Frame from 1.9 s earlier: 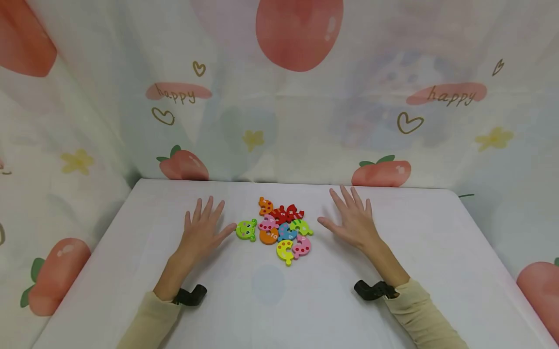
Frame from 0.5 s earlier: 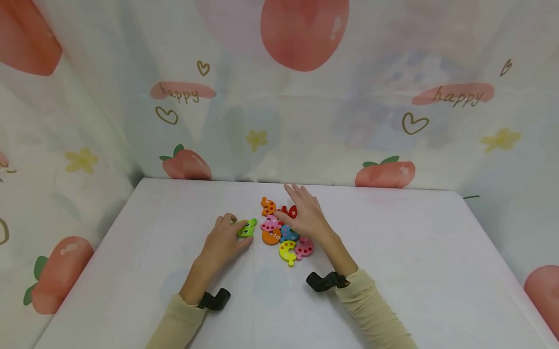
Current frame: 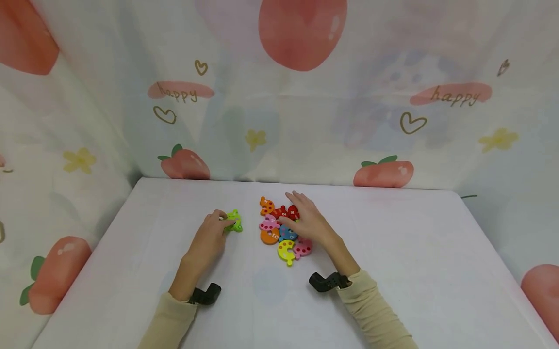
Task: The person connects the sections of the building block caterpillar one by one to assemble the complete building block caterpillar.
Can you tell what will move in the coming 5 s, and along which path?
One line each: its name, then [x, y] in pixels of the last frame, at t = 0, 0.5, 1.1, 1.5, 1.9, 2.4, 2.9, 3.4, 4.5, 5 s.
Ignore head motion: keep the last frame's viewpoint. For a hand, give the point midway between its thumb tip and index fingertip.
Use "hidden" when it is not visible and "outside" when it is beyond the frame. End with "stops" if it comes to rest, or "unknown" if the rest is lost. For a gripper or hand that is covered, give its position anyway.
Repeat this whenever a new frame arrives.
green caterpillar head block: [232, 221] [229, 221] [226, 219] [225, 216] [222, 216] stops
red caterpillar section: [280, 213] [280, 213] [280, 213] [280, 211] [283, 209] [283, 204] [228, 217] stops
left hand: [241, 227] [244, 229] [234, 223] [232, 217] [232, 215] [229, 214] [229, 213] [228, 212] [231, 212] [235, 214]
right hand: [293, 207] [301, 206] [290, 217] [290, 216] [290, 214] [286, 209] [236, 219] stops

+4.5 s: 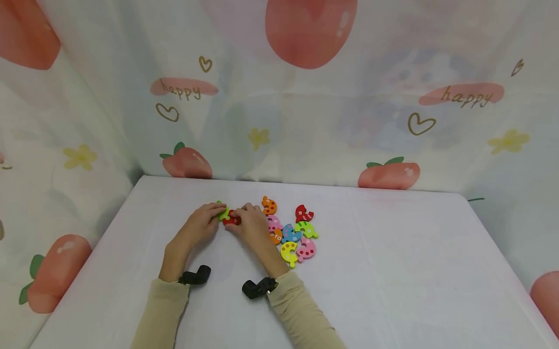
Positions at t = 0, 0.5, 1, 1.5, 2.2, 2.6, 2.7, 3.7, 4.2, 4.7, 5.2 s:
orange dotted caterpillar section: [269, 206] [269, 206] [269, 206] [269, 206] [273, 204] [273, 204] [273, 204] [255, 214] [241, 214] [231, 217] [231, 217]
right hand: [239, 219] [240, 219] [260, 211] [288, 203] [280, 210] [281, 211] [281, 211] [260, 216] [246, 216] [238, 217] [238, 217]

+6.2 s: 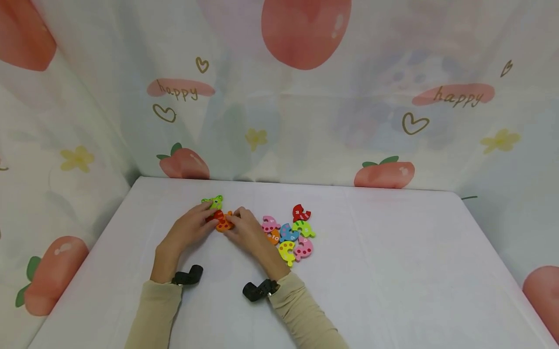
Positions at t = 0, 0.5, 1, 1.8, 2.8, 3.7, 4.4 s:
pink dotted caterpillar section: [270, 224] [270, 224] [270, 224] [267, 223] [267, 221] [268, 219] [231, 208]
right hand: [235, 223] [248, 215] [271, 215] [274, 221] [274, 218] [274, 219] [239, 209]

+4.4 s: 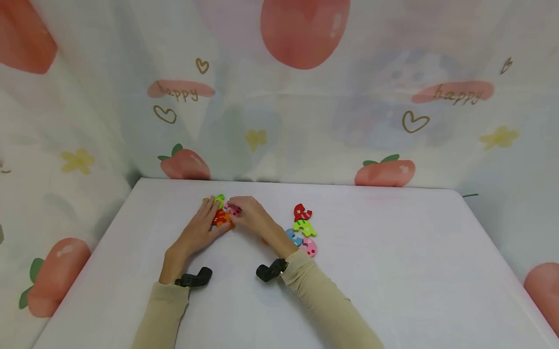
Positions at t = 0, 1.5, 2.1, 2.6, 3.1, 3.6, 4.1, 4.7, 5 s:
right hand: [240, 209] [298, 207] [320, 207] [317, 219] [318, 220] [321, 220] [321, 222] [316, 233] [316, 237]

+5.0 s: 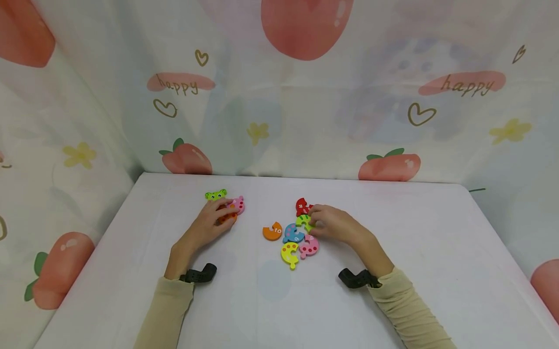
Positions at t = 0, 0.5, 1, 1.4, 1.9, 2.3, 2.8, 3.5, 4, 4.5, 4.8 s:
green dotted caterpillar section: [306, 222] [307, 223] [308, 218] [258, 195] [242, 198] stops
right hand: [319, 233] [315, 230] [318, 223] [268, 198] [251, 200] [253, 202] [287, 216] [326, 226] [324, 232] stops

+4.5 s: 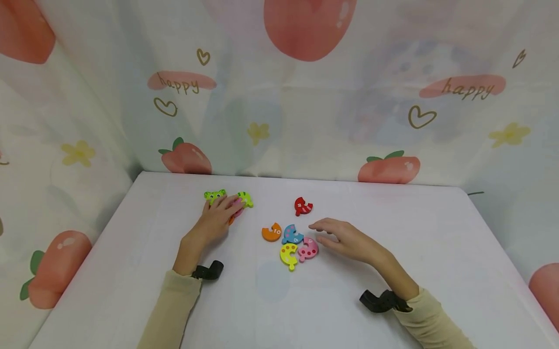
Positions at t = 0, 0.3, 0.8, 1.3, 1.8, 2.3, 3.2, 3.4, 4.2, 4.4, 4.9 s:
blue caterpillar section: [293, 234] [293, 234] [293, 234] [293, 234] [293, 234] [293, 234] [293, 234] [292, 233] [293, 225] [294, 226] [285, 215]
right hand: [323, 235] [321, 237] [321, 239] [321, 242] [318, 245] [320, 258] [312, 245] [302, 237] [304, 233] [301, 235] [288, 219]

